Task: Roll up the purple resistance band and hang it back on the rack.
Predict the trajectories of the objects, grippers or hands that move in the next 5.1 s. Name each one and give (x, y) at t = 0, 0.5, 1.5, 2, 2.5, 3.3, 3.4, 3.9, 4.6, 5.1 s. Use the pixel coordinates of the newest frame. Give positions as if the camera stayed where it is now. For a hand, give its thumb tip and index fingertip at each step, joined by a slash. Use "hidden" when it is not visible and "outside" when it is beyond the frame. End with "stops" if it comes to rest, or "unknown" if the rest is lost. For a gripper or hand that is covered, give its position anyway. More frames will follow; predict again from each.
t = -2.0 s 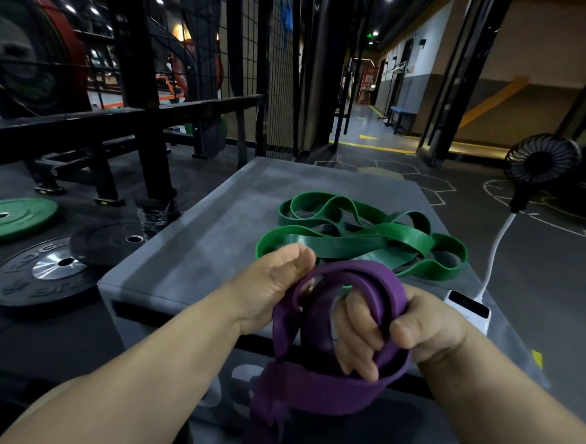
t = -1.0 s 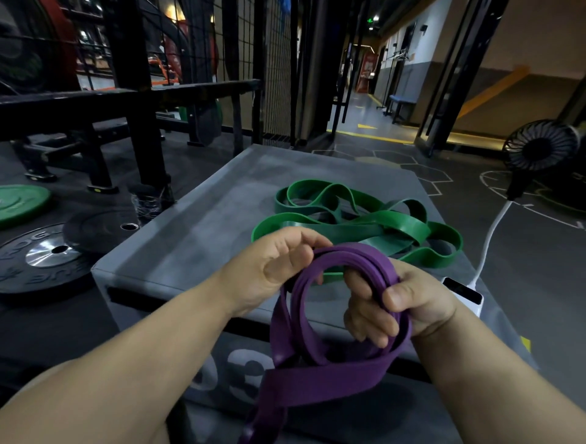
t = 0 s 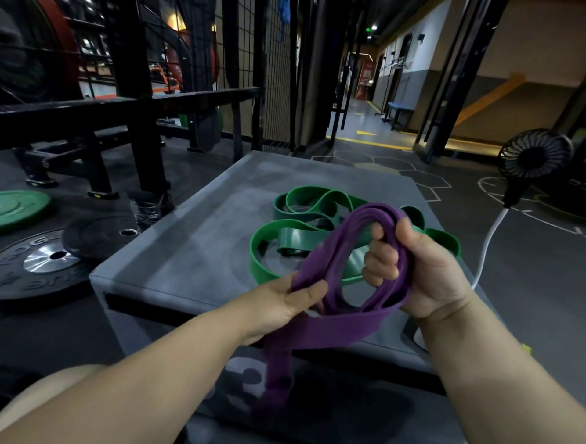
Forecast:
purple resistance band: (348, 288) (381, 267) (416, 271) (398, 274) (412, 276) (369, 285) (363, 291) (329, 307) (347, 294) (358, 285)
left hand: (331, 282)/(334, 287) (348, 338)/(336, 325) (282, 255)/(269, 263) (327, 327)/(329, 326) (338, 314)/(344, 313) (343, 317)/(340, 317) (338, 309)/(341, 309) (316, 309)/(327, 279) (338, 323)/(338, 316) (325, 319)/(331, 275)
right hand: (397, 221)/(373, 232) (462, 196)/(425, 201) (485, 194)/(448, 203) (447, 196)/(421, 193) (486, 187)/(471, 172) (369, 228)/(391, 198) (358, 236)/(368, 215) (306, 275)/(319, 250) (336, 246)/(345, 257) (355, 246)/(360, 246)

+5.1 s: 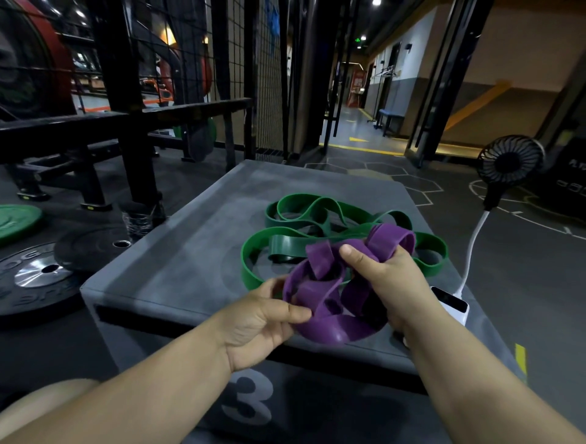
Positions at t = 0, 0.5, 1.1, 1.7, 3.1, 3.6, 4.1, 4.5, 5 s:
purple resistance band: (343, 288) (334, 294) (340, 294) (342, 293) (349, 294) (330, 300) (310, 326) (317, 334) (332, 331)
left hand: (311, 323)/(318, 280) (326, 317)/(302, 250) (238, 255)/(238, 245) (300, 299)/(308, 261) (291, 283)/(312, 274) (295, 269)/(290, 272) (281, 237)/(288, 254) (294, 249)/(288, 268) (300, 265)/(317, 276)
right hand: (339, 251)/(346, 251) (337, 250)/(323, 259) (339, 253)/(346, 283) (332, 245)/(347, 262) (356, 235)/(364, 270) (339, 279)/(352, 290) (292, 303)/(299, 357) (321, 281)/(316, 332) (357, 239)/(331, 292)

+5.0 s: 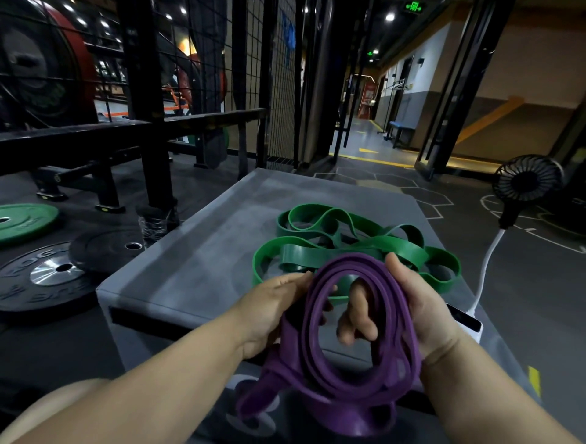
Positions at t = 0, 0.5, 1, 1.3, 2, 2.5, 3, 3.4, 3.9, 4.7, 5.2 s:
purple resistance band: (346, 346) (361, 338) (358, 339) (360, 337) (350, 329) (360, 281) (301, 285) (282, 274) (280, 259) (252, 248) (231, 242)
left hand: (315, 277)/(331, 289) (317, 281)/(334, 276) (324, 291)/(331, 282) (327, 290)/(329, 295) (328, 315)/(330, 286) (345, 263)/(334, 280) (302, 242)/(321, 259) (251, 215)/(278, 231) (207, 195)/(231, 212) (178, 187)/(200, 198) (152, 180)/(175, 187)
right hand: (374, 255)/(347, 307) (382, 270)/(351, 283) (376, 295)/(365, 295) (384, 291)/(359, 288) (379, 282)/(354, 288) (400, 224)/(367, 264) (338, 272)/(332, 287) (311, 284)/(318, 277) (362, 270)/(345, 254) (368, 273)/(356, 280) (345, 340)/(354, 314)

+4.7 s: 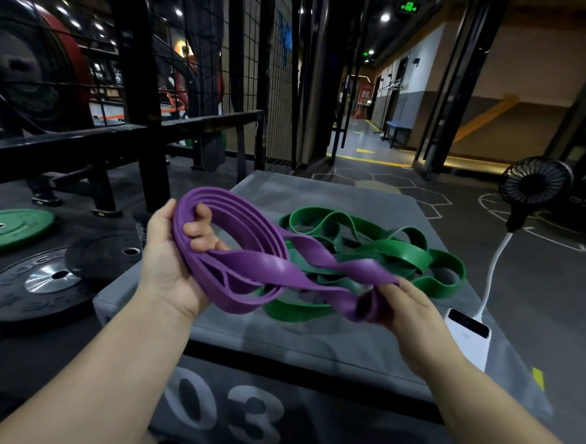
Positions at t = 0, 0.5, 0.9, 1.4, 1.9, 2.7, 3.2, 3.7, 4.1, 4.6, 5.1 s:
purple resistance band: (256, 258) (235, 253) (248, 256) (238, 251) (245, 251) (279, 288) (285, 282) (250, 269) (245, 260) (243, 258) (257, 268)
left hand: (178, 196)/(201, 207) (151, 189)/(176, 197) (177, 199)/(204, 207) (151, 192)/(174, 206) (160, 198)/(179, 216) (244, 221)/(257, 252) (232, 218)/(247, 248) (176, 202)/(203, 220) (164, 201)/(189, 217) (158, 204)/(181, 220) (196, 206)/(212, 229)
right hand: (375, 281)/(363, 289) (354, 352)/(363, 325) (328, 313)/(339, 315) (359, 303)/(354, 290) (394, 298)/(360, 282) (321, 333)/(319, 297) (351, 289)/(356, 301) (313, 328)/(342, 301) (343, 337)/(336, 308) (384, 295)/(361, 277) (356, 328)/(363, 301)

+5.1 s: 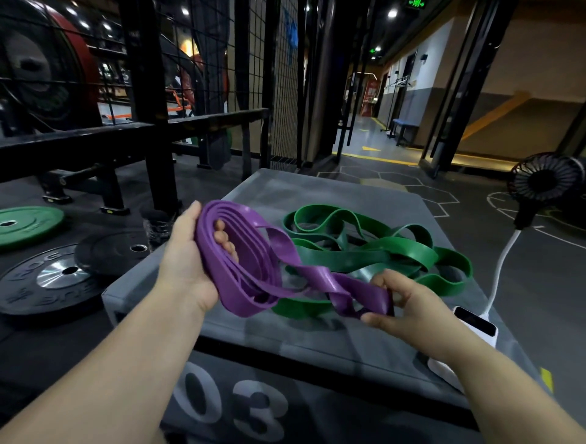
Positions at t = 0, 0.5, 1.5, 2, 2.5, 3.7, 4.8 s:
purple resistance band: (261, 264) (297, 297) (316, 311) (311, 302) (326, 307) (364, 319) (354, 325)
left hand: (202, 201)/(217, 225) (288, 233)/(304, 268) (325, 255)/(332, 260) (312, 261)/(313, 258) (334, 296)/(351, 306) (360, 337)/(338, 291) (338, 326)/(343, 296)
right hand: (360, 324)/(367, 297) (361, 300)/(343, 289) (337, 291)/(353, 284) (336, 281)/(339, 284) (327, 319)/(330, 280) (376, 290)/(366, 270) (359, 303)/(345, 244)

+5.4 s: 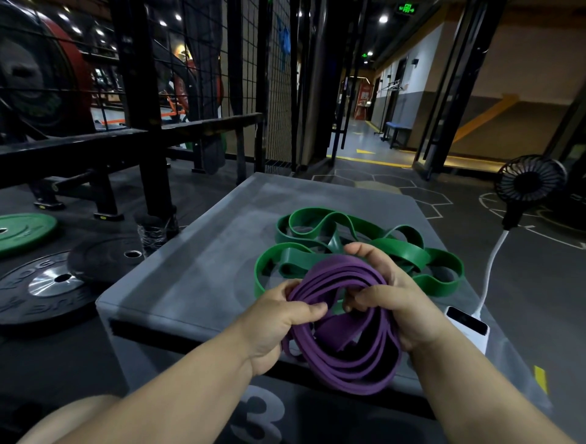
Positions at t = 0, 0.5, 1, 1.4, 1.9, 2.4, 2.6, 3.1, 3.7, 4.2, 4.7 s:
purple resistance band: (343, 324) (346, 329) (345, 324) (350, 327) (333, 313) (330, 306) (318, 302) (161, 260) hidden hidden hidden
left hand: (326, 314)/(323, 293) (334, 334)/(344, 305) (328, 303)/(335, 295) (344, 334)/(354, 301) (318, 310)/(316, 293) (323, 298)/(330, 280) (305, 286)/(317, 277) (139, 218)/(159, 213) unknown
right hand: (357, 307)/(338, 253) (358, 307)/(339, 259) (342, 295)/(331, 268) (351, 287)/(343, 253) (345, 312)/(317, 277) (352, 284)/(333, 283) (326, 263)/(325, 269) (145, 195)/(161, 211) unknown

